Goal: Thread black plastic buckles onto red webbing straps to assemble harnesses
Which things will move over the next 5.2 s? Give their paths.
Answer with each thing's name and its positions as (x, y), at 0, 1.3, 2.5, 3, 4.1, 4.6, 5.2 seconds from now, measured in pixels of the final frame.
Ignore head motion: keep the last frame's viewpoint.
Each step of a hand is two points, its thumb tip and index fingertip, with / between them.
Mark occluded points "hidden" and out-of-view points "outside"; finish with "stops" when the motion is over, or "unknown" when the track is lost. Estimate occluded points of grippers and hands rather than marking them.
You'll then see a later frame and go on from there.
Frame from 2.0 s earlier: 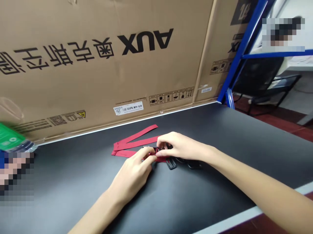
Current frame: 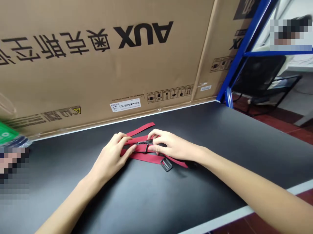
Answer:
red webbing strap: (141, 149) (121, 136) (136, 140) (138, 138) (156, 128) (159, 147) (172, 167)
red webbing strap: (146, 158) (146, 158) (140, 146) (137, 144) (102, 161) stops
red webbing strap: (138, 130) (138, 130) (137, 133) (135, 135) (121, 140) stops
red webbing strap: (137, 140) (137, 140) (143, 138) (141, 138) (129, 144) stops
black plastic slider buckle: (167, 164) (167, 164) (167, 164) (167, 164) (151, 151) (146, 148) (146, 145)
black plastic hook buckle: (143, 146) (161, 140) (166, 133) hidden hidden hidden (176, 133)
left hand: (135, 146)/(134, 144) (99, 130)/(99, 136) (133, 147)/(130, 138) (128, 142)/(127, 148) (149, 157)/(145, 142) (146, 154)/(144, 138) (147, 149)/(142, 139)
right hand: (147, 150)/(156, 156) (158, 144)/(157, 143) (161, 130)/(161, 134) (158, 124)/(157, 131) (154, 127)/(171, 137) (159, 146)/(171, 143) (142, 145)/(141, 146)

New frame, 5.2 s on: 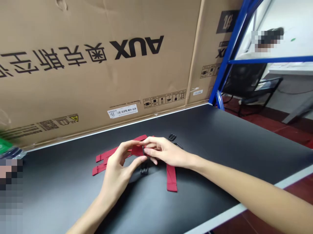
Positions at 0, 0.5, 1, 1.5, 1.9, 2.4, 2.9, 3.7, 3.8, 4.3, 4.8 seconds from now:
red webbing strap: (170, 170) (141, 150) (146, 166) (147, 165) (147, 162) (125, 153) (155, 166) (137, 167) stops
black plastic slider buckle: (144, 150) (144, 150) (141, 154) (140, 150) (142, 152) (130, 151) hidden hidden hidden hidden hidden
black plastic hook buckle: (172, 138) (172, 138) (172, 138) (172, 138) (172, 138) (172, 138) (166, 139) (155, 148) (152, 152) (146, 162) (144, 158)
left hand: (145, 154)/(140, 145) (126, 141)/(121, 136) (133, 153)/(140, 142) (135, 155)/(145, 147) (142, 157)/(143, 146) (105, 136)/(116, 146) (160, 182)/(163, 174) (146, 162)/(146, 164) (145, 160)/(146, 164) (144, 158)/(146, 163) (141, 155)/(140, 155)
right hand: (140, 150)/(139, 152) (142, 151)/(145, 153) (141, 153)/(143, 156) (137, 151)/(143, 155) (138, 151)/(145, 154) (142, 154)/(143, 161) (161, 130)/(164, 137) (154, 147)/(156, 149) (151, 148)/(150, 151) (148, 159)/(148, 158) (138, 154)/(147, 154)

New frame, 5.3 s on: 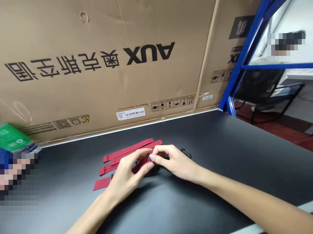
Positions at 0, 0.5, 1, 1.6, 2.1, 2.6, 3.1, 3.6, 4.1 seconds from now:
red webbing strap: (137, 168) (142, 163) (146, 159) (150, 160) (146, 156) (143, 159) (142, 155) (144, 162) (141, 161)
black plastic slider buckle: (112, 177) hidden hidden hidden (141, 161) (141, 159) (141, 157) (148, 161) (148, 159)
left hand: (151, 162)/(153, 154) (153, 164)/(154, 159) (148, 164)/(147, 156) (143, 160)/(154, 154) (152, 162)/(150, 148) (149, 160)/(148, 153) (144, 160)/(146, 154) (151, 166)/(153, 157) (152, 165)/(150, 157)
right hand: (148, 157)/(154, 165) (154, 152)/(151, 151) (155, 139)/(156, 145) (147, 157)/(155, 165) (150, 152)/(155, 153) (147, 157)/(151, 157) (155, 142)/(158, 146) (150, 157)/(150, 155) (147, 159)/(155, 159)

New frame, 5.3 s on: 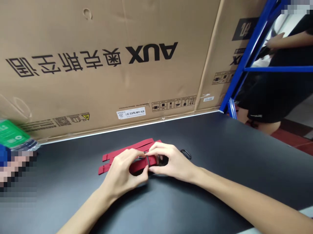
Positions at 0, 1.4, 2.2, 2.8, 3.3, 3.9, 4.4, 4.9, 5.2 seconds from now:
red webbing strap: (141, 164) (137, 193) stops
red webbing strap: (105, 168) (105, 168) (155, 153) (183, 179) (185, 186) (167, 167) (160, 165) (164, 171) (164, 172)
black plastic slider buckle: (147, 161) (145, 188) stops
black plastic hook buckle: (159, 160) (153, 189) stops
black plastic slider buckle: hidden (143, 156) (142, 156) (141, 157) (149, 164) (149, 156) (150, 158) (148, 161) (148, 160)
left hand: (143, 165)/(147, 159) (138, 155)/(141, 155) (143, 155)/(148, 157) (143, 159)/(145, 150) (151, 169)/(153, 163) (140, 149)/(140, 155) (139, 157)/(147, 145) (138, 153)/(146, 145) (140, 159)/(150, 144)
right hand: (150, 169)/(145, 162) (158, 145)/(156, 152) (162, 131)/(157, 144) (152, 156)/(170, 158) (151, 163)/(169, 166) (148, 154)/(150, 155) (148, 157)/(153, 156) (147, 159)/(152, 159) (148, 160)/(152, 159)

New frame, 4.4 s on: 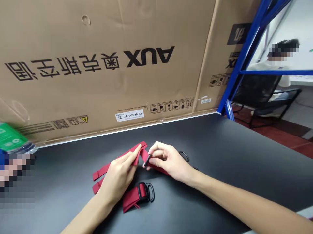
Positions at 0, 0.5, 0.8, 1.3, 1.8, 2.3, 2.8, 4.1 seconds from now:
red webbing strap: (156, 168) (161, 174) (160, 175) (161, 175) (162, 176) (160, 169) (157, 167) (154, 162)
left hand: (137, 160)/(145, 148) (136, 156)/(143, 148) (138, 162)/(148, 146) (133, 163)/(148, 146) (134, 164)/(150, 148) (142, 162)/(147, 156) (146, 164)/(145, 159) (143, 160)/(148, 158)

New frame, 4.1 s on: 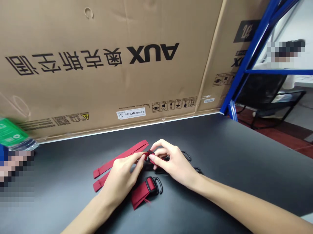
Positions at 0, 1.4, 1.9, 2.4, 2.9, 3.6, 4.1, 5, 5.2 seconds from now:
red webbing strap: (156, 161) (133, 163) (104, 177) (101, 181) (102, 182) (105, 178) (105, 180) (144, 153) (147, 153)
black plastic slider buckle: (149, 155) hidden hidden (107, 170) (108, 169) (111, 171) (111, 168) hidden hidden
black plastic hook buckle: hidden (180, 168) (166, 153) (148, 157) (148, 159) (147, 160) (145, 154) (139, 158) (143, 157)
left hand: (145, 159)/(149, 157) (136, 165)/(139, 164) (140, 158)/(137, 168) (143, 160)/(135, 172) (143, 161)/(139, 172) (138, 165)/(140, 174) (142, 161)/(144, 166) (144, 158)/(145, 156) (135, 157)/(143, 150)
right hand: (149, 156)/(152, 154) (179, 173)/(174, 157) (164, 149)/(161, 155) (148, 156)/(146, 158) (147, 160)/(143, 163) (149, 161)/(143, 164) (147, 158)/(145, 157) (154, 145)/(157, 149) (160, 136)/(163, 143)

